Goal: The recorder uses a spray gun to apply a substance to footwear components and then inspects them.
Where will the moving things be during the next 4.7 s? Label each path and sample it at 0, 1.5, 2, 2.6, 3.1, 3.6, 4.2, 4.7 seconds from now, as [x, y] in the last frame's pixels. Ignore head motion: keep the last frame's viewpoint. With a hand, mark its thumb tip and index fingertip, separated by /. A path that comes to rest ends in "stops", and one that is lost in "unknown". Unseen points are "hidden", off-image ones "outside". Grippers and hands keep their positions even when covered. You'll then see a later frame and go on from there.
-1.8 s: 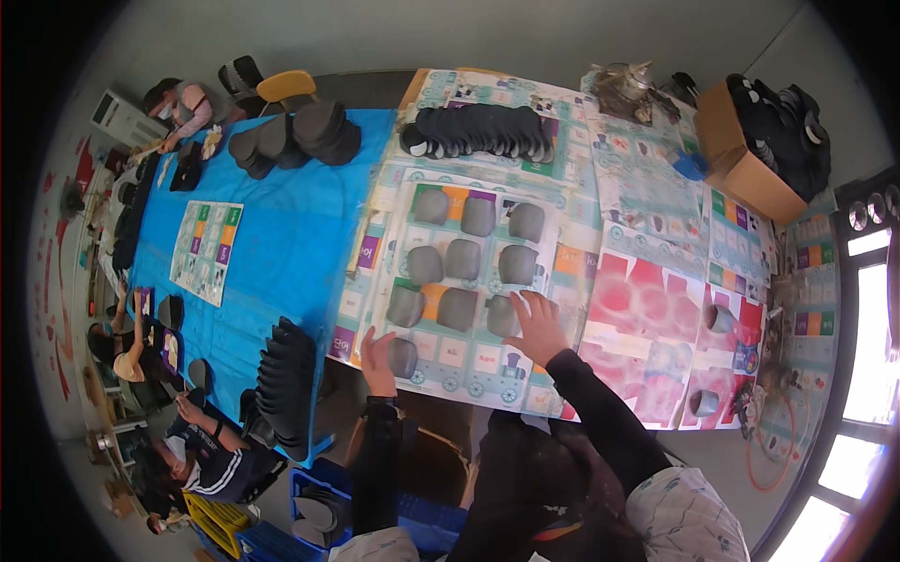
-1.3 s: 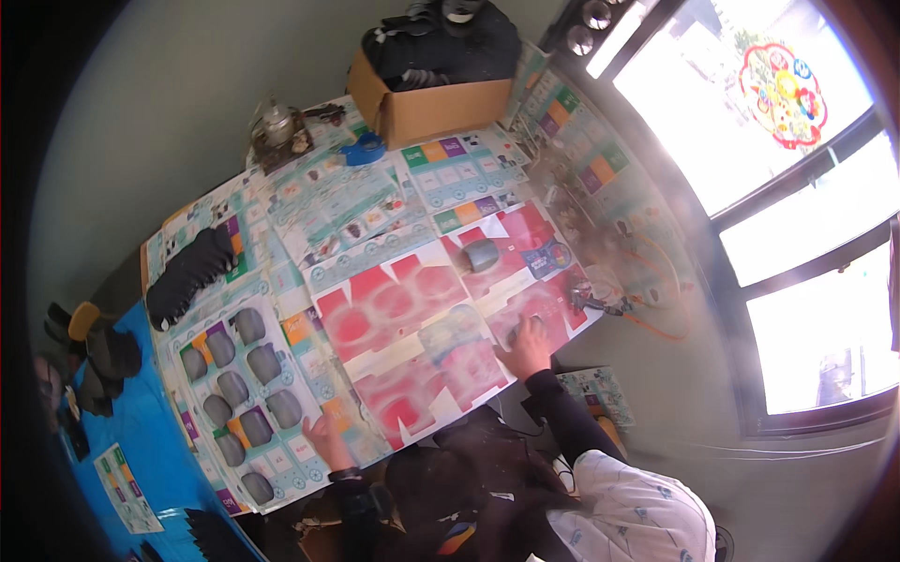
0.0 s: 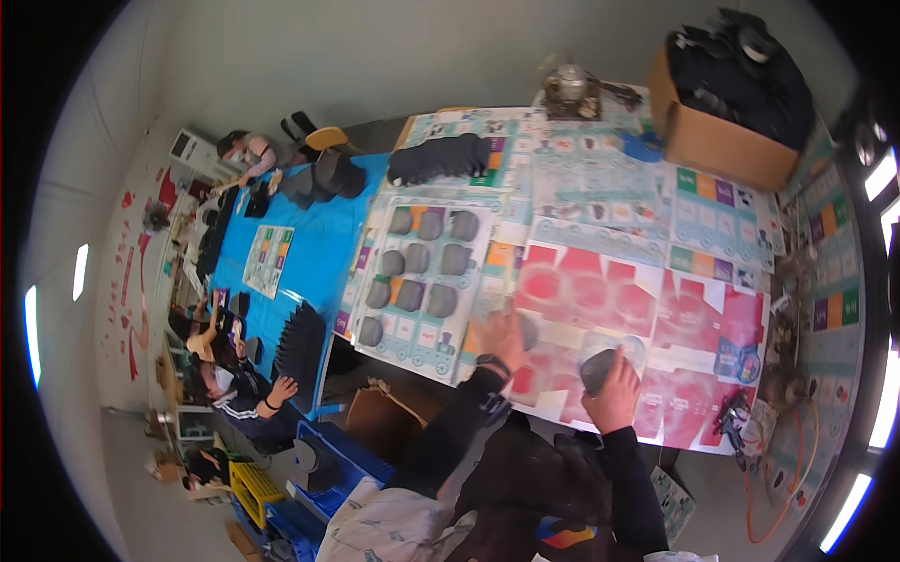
grey shoe toe piece: [371, 332] [371, 332] [371, 332] [371, 331] [381, 344] [402, 364] [397, 356] [381, 321]
grey shoe toe piece: [442, 301] [442, 301] [442, 301] [438, 301] [444, 300] [456, 301] [416, 271] [363, 240]
grey shoe toe piece: [522, 332] [422, 340] [422, 340] [419, 340] [425, 346] [444, 353] [425, 330] [390, 287]
grey shoe toe piece: [600, 371] [460, 351] [460, 351] [454, 349] [462, 351] [483, 349] [458, 306] [407, 252]
printed poster board: [420, 288] [420, 288] [425, 288] [424, 287] [426, 290] [433, 295] [396, 281] [358, 264]
left hand: [525, 341]/[508, 295] [394, 362]/[389, 361] [365, 350]/[363, 343] [370, 337]/[374, 334] [379, 355]/[382, 346] [393, 372]/[395, 358] [396, 373]/[393, 362] [385, 341]/[381, 338]
right hand: [592, 389]/[625, 345] [460, 354]/[471, 342] [483, 373]/[494, 364] [470, 358]/[476, 361] [484, 356]/[495, 353] [516, 350]/[522, 335] [490, 293]/[489, 281] [433, 232]/[428, 225]

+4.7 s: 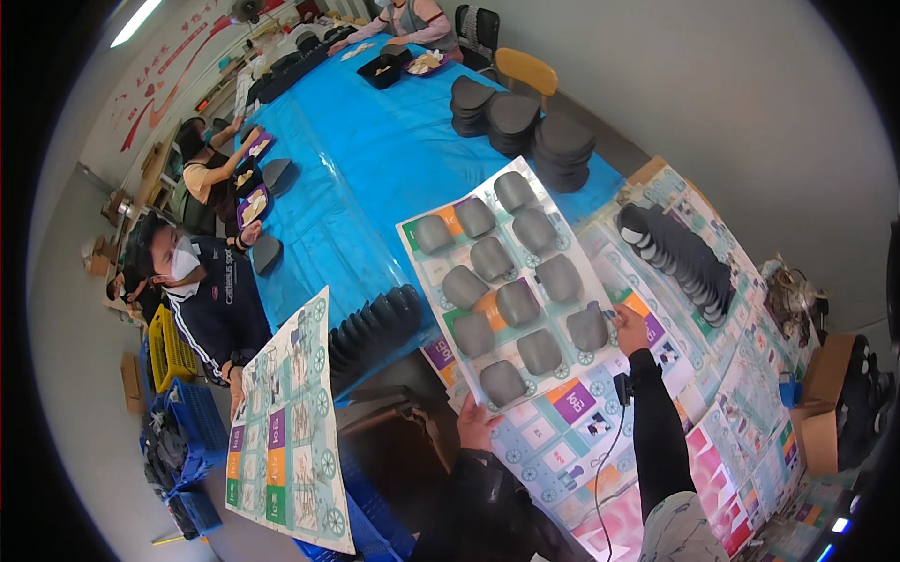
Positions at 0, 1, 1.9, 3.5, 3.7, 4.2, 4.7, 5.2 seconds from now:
grey shoe toe piece: [502, 384] [480, 319] [480, 319] hidden hidden hidden hidden hidden
grey shoe toe piece: [558, 278] [497, 221] [497, 221] hidden hidden hidden hidden hidden
grey shoe toe piece: [540, 353] [503, 284] [503, 284] hidden hidden hidden hidden hidden
grey shoe toe piece: [588, 327] [537, 251] [537, 251] hidden hidden hidden hidden hidden
printed poster board: [512, 285] [321, 345] stops
printed poster board: [288, 421] [288, 421] [546, 493] [590, 387] stops
left hand: [484, 402]/[475, 387] [460, 393]/[461, 382] [428, 511]/[431, 493] outside outside [404, 550]/[405, 558] [441, 559]/[434, 561] outside
right hand: [615, 316]/[615, 303] [564, 268]/[570, 259] [681, 468]/[705, 445] outside outside outside outside outside

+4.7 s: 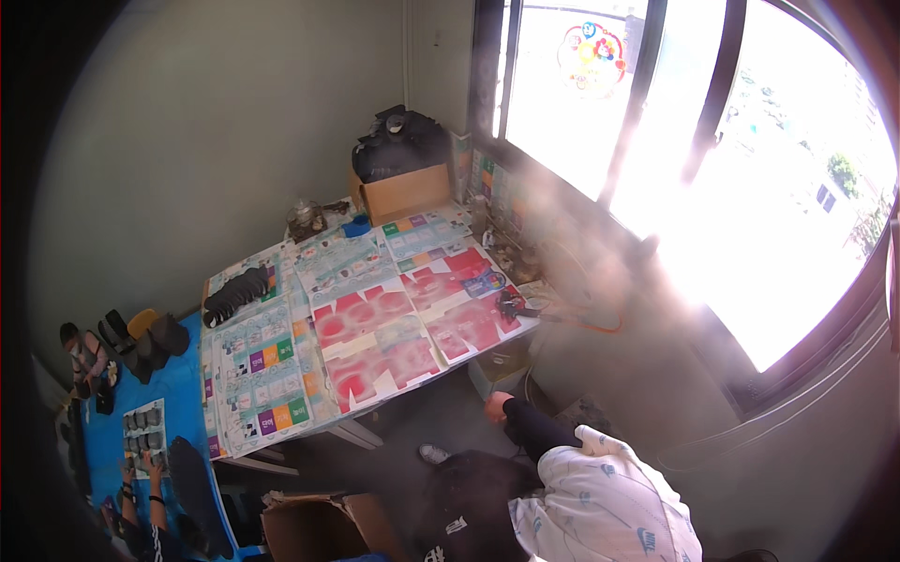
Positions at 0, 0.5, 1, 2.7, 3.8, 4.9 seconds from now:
pale hose with metal fitting: hidden [532, 299] [532, 299] [477, 356] [478, 345] [488, 329]
large square metal can: [502, 368] [502, 368] hidden [472, 249] hidden hidden
left hand: [400, 531]/[406, 538] [403, 509]/[409, 516] [504, 287]/[500, 287] [516, 257]/[514, 260] [513, 255]/[511, 255] [520, 247]/[518, 248]
right hand: [490, 414]/[498, 416] [543, 325]/[542, 328] [561, 370]/[562, 371] [602, 405]/[603, 410] [601, 406]/[603, 409] [598, 416]/[599, 420]

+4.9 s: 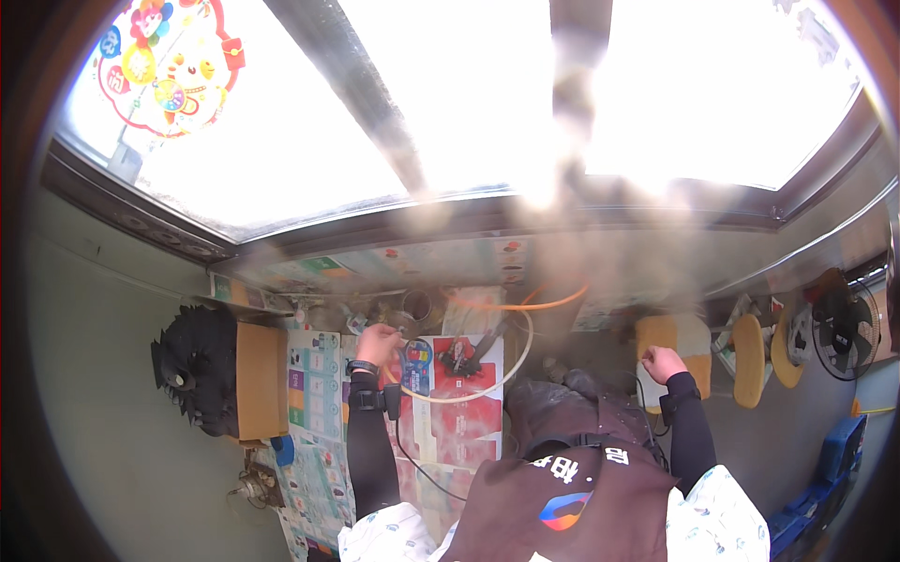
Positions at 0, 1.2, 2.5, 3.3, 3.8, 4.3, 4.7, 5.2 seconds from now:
pale hose with metal fitting: [471, 398] [456, 414] stops
large square metal can: hidden hidden hidden [644, 376] [666, 371] [660, 379] [663, 370] [654, 366]
red can cap: hidden hidden hidden [582, 372] [655, 363] [644, 376] [656, 361] [543, 442]
left hand: [396, 330]/[395, 329] [366, 355]/[359, 347] [499, 362]/[490, 362] [658, 374]/[656, 365] [679, 371]/[675, 347] [635, 377]/[619, 365] [657, 356]/[638, 355] [484, 431]/[477, 435]
right hand: [646, 358]/[647, 356] [647, 364]/[649, 363] [678, 453]/[679, 453] [698, 361]/[687, 364] [677, 353]/[669, 350] [654, 362]/[659, 352] [670, 352]/[674, 343] [671, 344]/[669, 339]

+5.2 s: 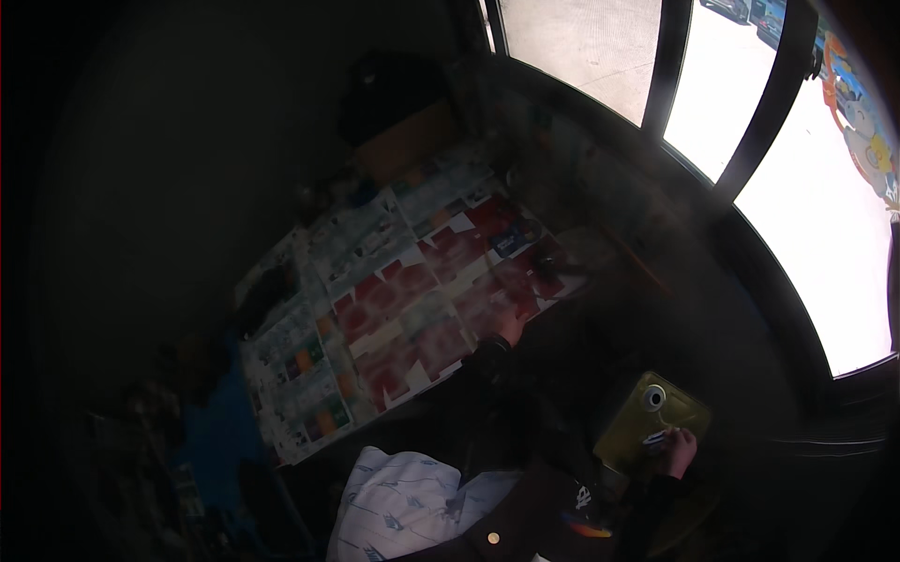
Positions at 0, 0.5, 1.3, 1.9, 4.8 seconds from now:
large square metal can: [651, 426] [669, 438] [676, 375] [666, 283] [655, 218]
red can cap: [544, 362] [458, 335] [438, 337] stops
left hand: [527, 309]/[518, 308] [467, 329]/[445, 322] [685, 370]/[668, 373] [633, 242]/[636, 236] [568, 212]/[577, 210]
right hand: [677, 426]/[679, 423] [692, 437]/[696, 436] [718, 450]/[730, 438] [711, 420]/[725, 418] [746, 21]/[764, 32]

